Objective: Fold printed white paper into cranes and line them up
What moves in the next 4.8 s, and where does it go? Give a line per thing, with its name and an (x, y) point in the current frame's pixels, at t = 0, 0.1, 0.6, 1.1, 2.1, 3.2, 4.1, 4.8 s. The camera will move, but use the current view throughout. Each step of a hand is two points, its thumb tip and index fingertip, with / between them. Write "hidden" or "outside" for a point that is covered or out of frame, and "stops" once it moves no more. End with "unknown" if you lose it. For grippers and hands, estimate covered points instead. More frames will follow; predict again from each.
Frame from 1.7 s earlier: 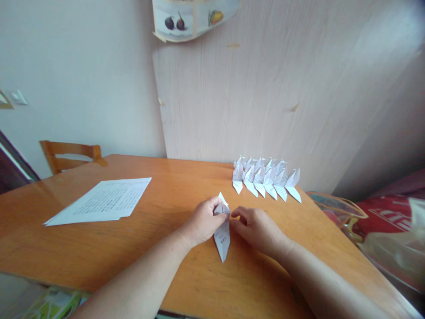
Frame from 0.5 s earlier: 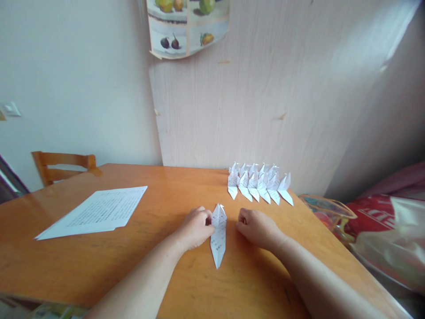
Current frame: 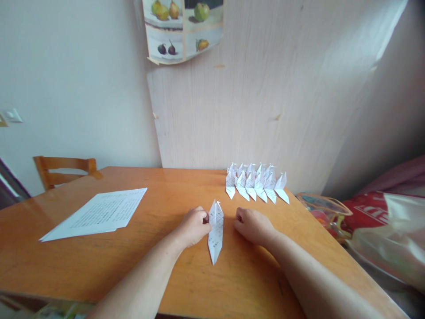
white paper crane: (215, 230) (216, 231) (216, 230) (216, 229) (217, 223) (217, 226) (220, 227) (234, 206)
right hand: (241, 222)/(240, 225) (240, 222)/(240, 224) (239, 222)/(237, 222) (231, 227)/(221, 226) (236, 224)/(230, 224) (235, 221)/(234, 225) (228, 223)/(225, 219) (243, 203)/(244, 205)

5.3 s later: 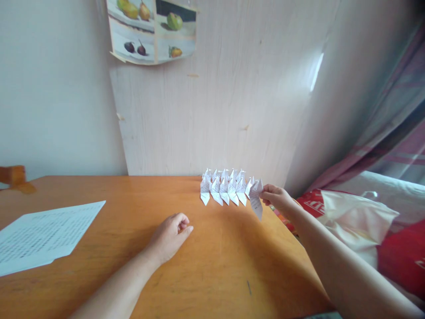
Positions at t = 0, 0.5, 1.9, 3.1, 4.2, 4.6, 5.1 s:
white paper crane: (256, 197) (262, 203) (261, 205) stops
right hand: (261, 196)/(263, 196) (264, 200)/(267, 201) (266, 206)/(266, 204) (225, 214)/(231, 221) (204, 230)/(208, 234) (203, 224)/(205, 227) (203, 224)/(206, 228)

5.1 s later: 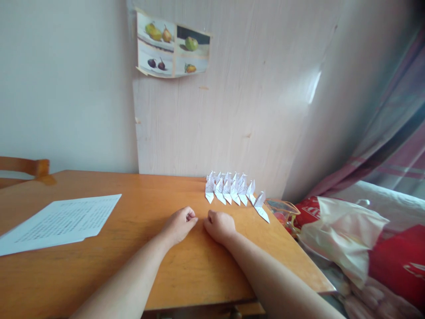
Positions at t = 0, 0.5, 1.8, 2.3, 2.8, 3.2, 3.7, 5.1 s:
left hand: (196, 219)/(193, 220) (195, 219)/(193, 221) (86, 220)/(70, 227) (84, 219)/(72, 231) unknown

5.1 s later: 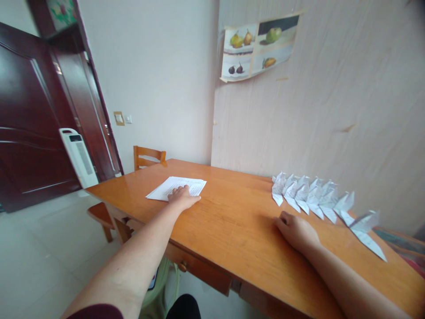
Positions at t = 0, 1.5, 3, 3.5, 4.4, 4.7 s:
printed white paper sheet: (177, 186) (178, 187) (173, 185) (233, 199) (253, 228) (254, 227)
left hand: (200, 198)/(189, 191) (196, 196)/(193, 201) (183, 189)/(185, 194) (237, 210)/(234, 216) (243, 202)/(246, 204) (243, 212)/(247, 211)
right hand: (277, 218)/(284, 228) (278, 219)/(285, 228) (277, 218)/(283, 228) (279, 220)/(283, 227) (279, 222)/(276, 224) (277, 226)/(274, 223)

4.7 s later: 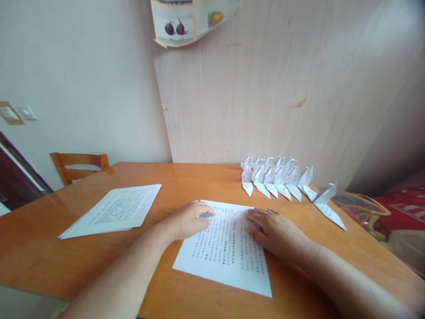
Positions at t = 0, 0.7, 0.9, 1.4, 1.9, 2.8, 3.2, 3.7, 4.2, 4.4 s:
printed white paper sheet: (224, 244) (228, 245) (227, 244) (226, 243) (225, 240) (227, 218) (231, 216) (228, 213) (224, 212) (227, 214)
left hand: (211, 221)/(217, 217) (213, 229)/(217, 228) (214, 236)/(218, 231) (216, 244)/(218, 231) (219, 241)/(219, 231) (194, 205)/(214, 203) (212, 207)/(219, 203) (213, 205)/(216, 200) (209, 203)/(203, 188) (216, 214)/(217, 196)
right hand: (251, 228)/(247, 223) (259, 271)/(242, 225) (268, 302)/(242, 231) (261, 299)/(239, 238) (259, 287)/(238, 237) (255, 240)/(238, 226) (263, 200)/(252, 201) (266, 216)/(256, 209) (246, 237)/(234, 224) (246, 236)/(234, 225)

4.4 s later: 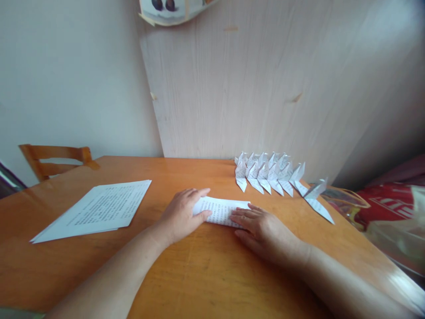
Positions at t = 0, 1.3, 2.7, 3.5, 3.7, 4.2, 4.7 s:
printed white paper sheet: (220, 212) (223, 221) (223, 223) (223, 222) stops
left hand: (209, 212)/(211, 193) (216, 242)/(221, 234) (220, 245)/(222, 234) (214, 243)/(224, 233) (215, 242)/(223, 235) (215, 242)/(224, 232) (222, 225)/(224, 217)
right hand: (240, 233)/(228, 223) (242, 243)/(235, 239) (243, 252)/(236, 228) (242, 248)/(233, 228) (241, 247)/(232, 228) (242, 250)/(233, 226) (245, 272)/(236, 225)

